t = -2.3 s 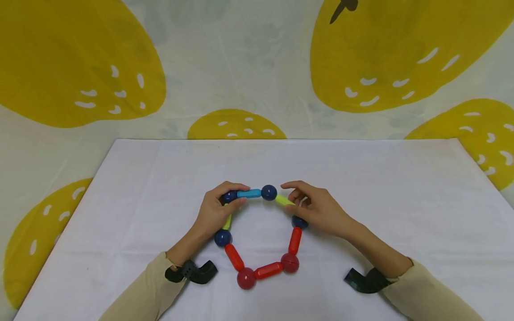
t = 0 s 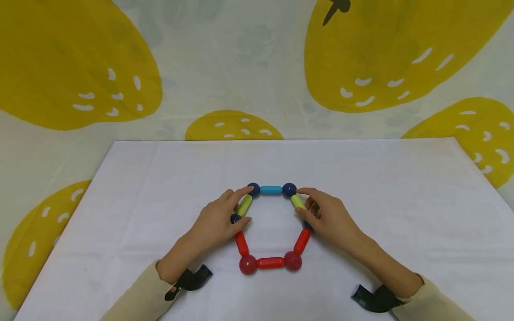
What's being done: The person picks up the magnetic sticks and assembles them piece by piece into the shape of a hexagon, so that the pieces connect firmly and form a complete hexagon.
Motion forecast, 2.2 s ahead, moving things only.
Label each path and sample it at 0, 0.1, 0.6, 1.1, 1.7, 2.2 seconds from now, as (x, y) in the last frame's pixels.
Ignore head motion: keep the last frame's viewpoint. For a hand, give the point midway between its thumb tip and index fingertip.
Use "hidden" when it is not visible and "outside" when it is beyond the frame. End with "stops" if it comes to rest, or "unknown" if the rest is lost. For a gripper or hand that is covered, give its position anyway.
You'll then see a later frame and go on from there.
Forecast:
right hand: (303, 203) (303, 205) (301, 206) (303, 203) (284, 195) (280, 197)

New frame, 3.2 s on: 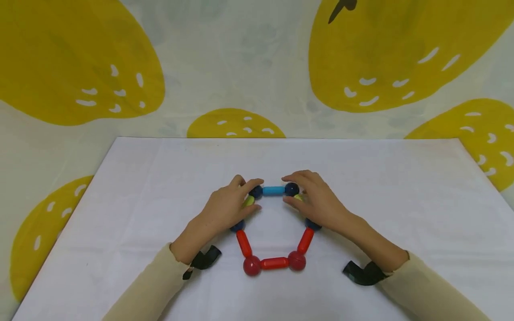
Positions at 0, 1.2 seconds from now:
left hand: (265, 199) (261, 257)
right hand: (289, 194) (311, 259)

